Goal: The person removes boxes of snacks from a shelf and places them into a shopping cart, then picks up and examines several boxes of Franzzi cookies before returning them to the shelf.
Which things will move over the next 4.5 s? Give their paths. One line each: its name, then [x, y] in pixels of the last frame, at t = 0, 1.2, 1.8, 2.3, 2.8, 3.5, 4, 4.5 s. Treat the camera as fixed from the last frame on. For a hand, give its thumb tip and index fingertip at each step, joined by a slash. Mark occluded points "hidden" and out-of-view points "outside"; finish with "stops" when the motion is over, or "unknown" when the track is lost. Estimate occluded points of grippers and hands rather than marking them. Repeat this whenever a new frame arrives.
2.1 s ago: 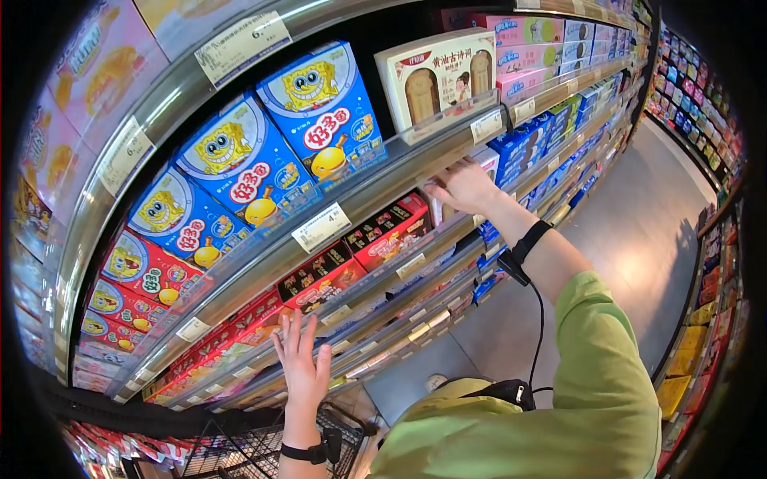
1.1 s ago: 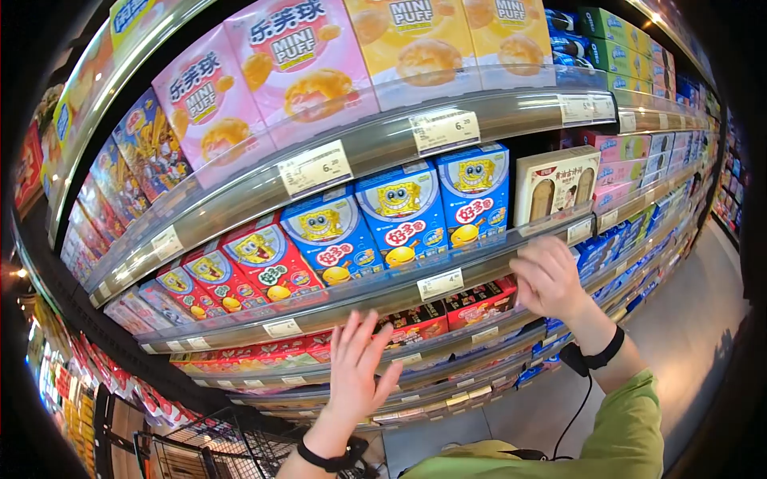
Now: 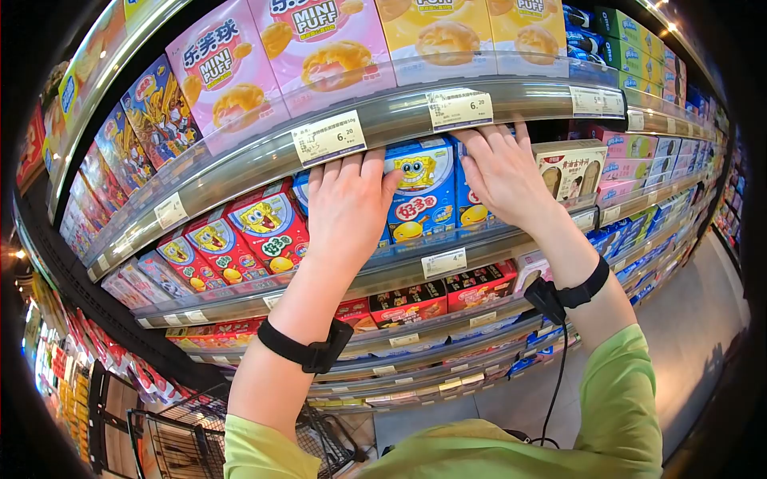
left hand: [396, 175]/[378, 144] [346, 178]/[336, 161] [346, 189]/[320, 163] [345, 362]/[338, 340] [298, 441]/[295, 436] outside unknown
right hand: [469, 159]/[459, 129] [477, 171]/[468, 134] [489, 189]/[481, 136] [476, 296]/[461, 282] [401, 394]/[388, 391] outside outside outside

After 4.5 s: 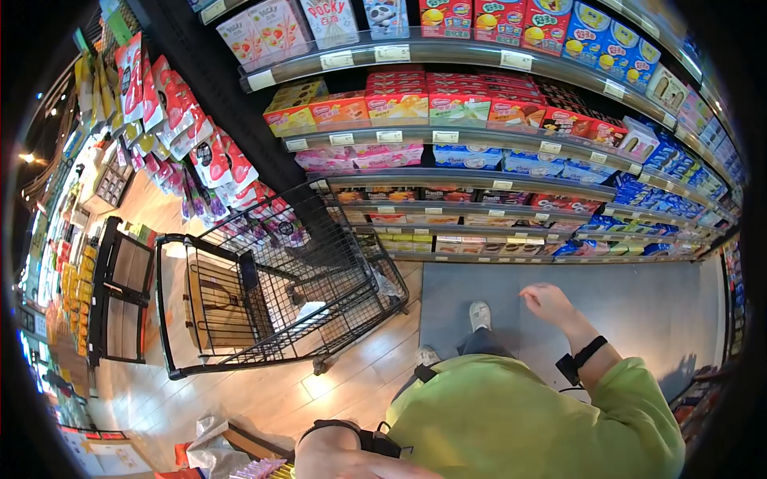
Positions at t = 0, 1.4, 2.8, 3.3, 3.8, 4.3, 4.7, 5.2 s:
left hand: outside [352, 212]/[345, 201] [371, 177]/[368, 170] [441, 175]/[432, 163] [456, 160]/[444, 154] [453, 167]/[437, 153] [453, 162]/[440, 156] [456, 166]/[432, 157]
right hand: [529, 297]/[524, 295] [412, 166]/[423, 155] [432, 173]/[437, 157] [493, 168]/[504, 159] stops

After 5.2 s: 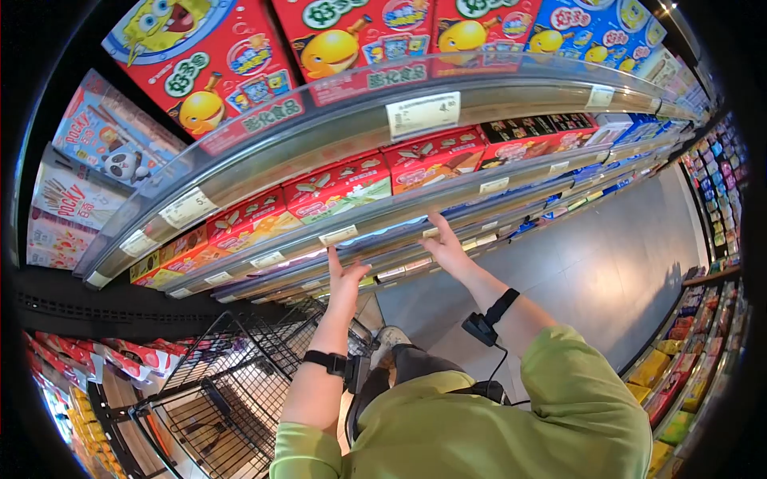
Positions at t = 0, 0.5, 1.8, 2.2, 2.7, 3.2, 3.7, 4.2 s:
left hand: [367, 265]/[333, 249] [393, 323]/[382, 302] [476, 213]/[443, 199] [467, 221]/[436, 206] [509, 234]/[490, 216] [540, 203]/[511, 183] [549, 198]/[522, 181] [548, 206]/[525, 189]
right hand: [424, 241]/[428, 212] [482, 272]/[477, 253] [513, 210]/[508, 186] [513, 212]/[510, 186] [549, 201]/[551, 185] [564, 173]/[562, 171] [572, 170]/[570, 167] [575, 177]/[575, 168]

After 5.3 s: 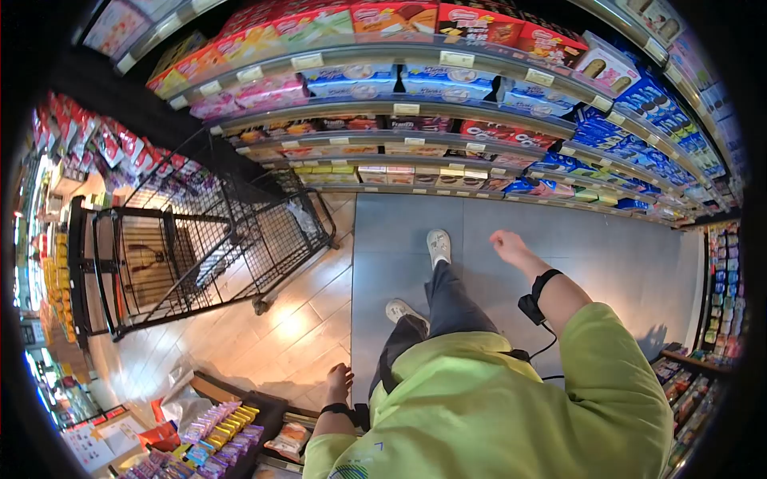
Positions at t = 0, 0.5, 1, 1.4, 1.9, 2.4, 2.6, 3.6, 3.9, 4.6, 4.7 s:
black and purple Franzzi cookie box: [419, 123] [419, 123] [419, 123] [419, 123] hidden hidden hidden [417, 165] [387, 172] [358, 190] [358, 191]
left hand: [344, 364]/[345, 363] [355, 370]/[355, 365] [363, 316]/[364, 313] [389, 248]/[387, 246] [404, 217]/[402, 215] [391, 249]/[390, 247] [391, 238]/[390, 237] [382, 190]/[370, 188] [354, 200]/[343, 190] [336, 205]/[295, 161] [331, 202]/[291, 155]
right hand: [497, 242]/[492, 239] [466, 245]/[461, 244] [470, 199]/[467, 190] [452, 137]/[460, 121] [441, 124]/[449, 119] [442, 120]/[445, 119] [444, 120]/[447, 121] [447, 146]/[442, 149] [425, 155]/[417, 148] [385, 190]/[362, 164] [376, 184]/[358, 168]

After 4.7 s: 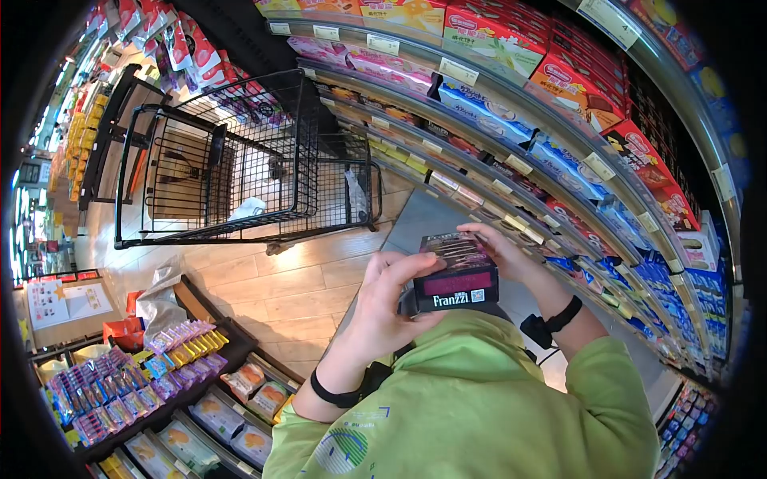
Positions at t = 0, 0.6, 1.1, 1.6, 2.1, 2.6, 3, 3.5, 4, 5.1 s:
black and purple Franzzi cookie box: [457, 272] [457, 284] [445, 284] [411, 280] [403, 278] [477, 245] [515, 204] [517, 184] stops
left hand: [440, 304]/[432, 252] [442, 329]/[439, 281] [429, 314]/[429, 271] [384, 302]/[377, 281] [377, 292]/[373, 274] [444, 249]/[436, 232] [487, 211]/[479, 185] [496, 189]/[484, 162] [498, 180]/[493, 154] [500, 184]/[488, 156]
right hand: [468, 254]/[458, 226] [470, 242]/[454, 233] [476, 280]/[467, 254] [464, 283]/[458, 262] [444, 283]/[449, 264] [505, 262]/[515, 248] [539, 218]/[543, 212] [541, 209]/[545, 196] [550, 209]/[554, 195] [547, 205]/[548, 191]

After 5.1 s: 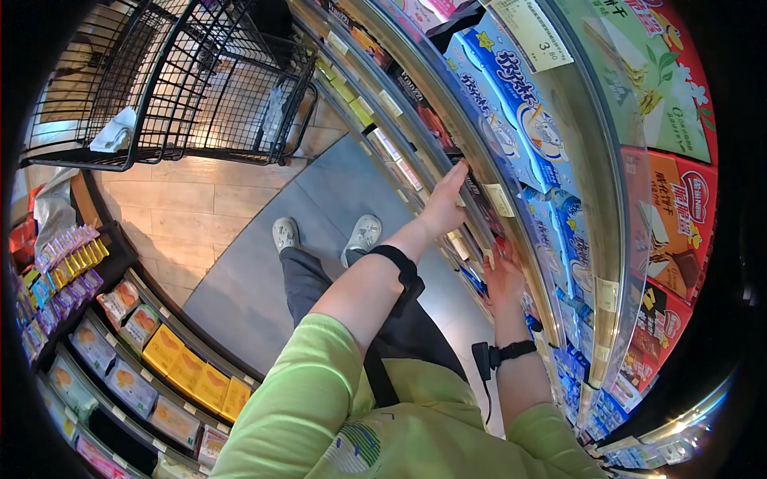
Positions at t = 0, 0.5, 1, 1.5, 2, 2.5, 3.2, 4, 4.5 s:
cream and yellow Franzzi cookie box: [437, 184] [437, 184] [437, 184] [437, 184] [437, 184] [437, 184] [437, 184] [428, 197] [370, 247]
left hand: [459, 205]/[464, 161] [459, 202]/[465, 164] [456, 205]/[464, 162] [357, 260]/[364, 236] [259, 276]/[261, 260] [252, 269]/[256, 256] [406, 215]/[405, 187] [403, 195]/[402, 169] [338, 249]/[326, 231]
right hand: [503, 258]/[512, 240] [497, 254]/[505, 234] [498, 254]/[504, 236] [453, 270]/[452, 258] [369, 265]/[368, 255] [373, 265]/[373, 257] [445, 253]/[454, 244] [446, 238]/[453, 236] [397, 267]/[411, 260]

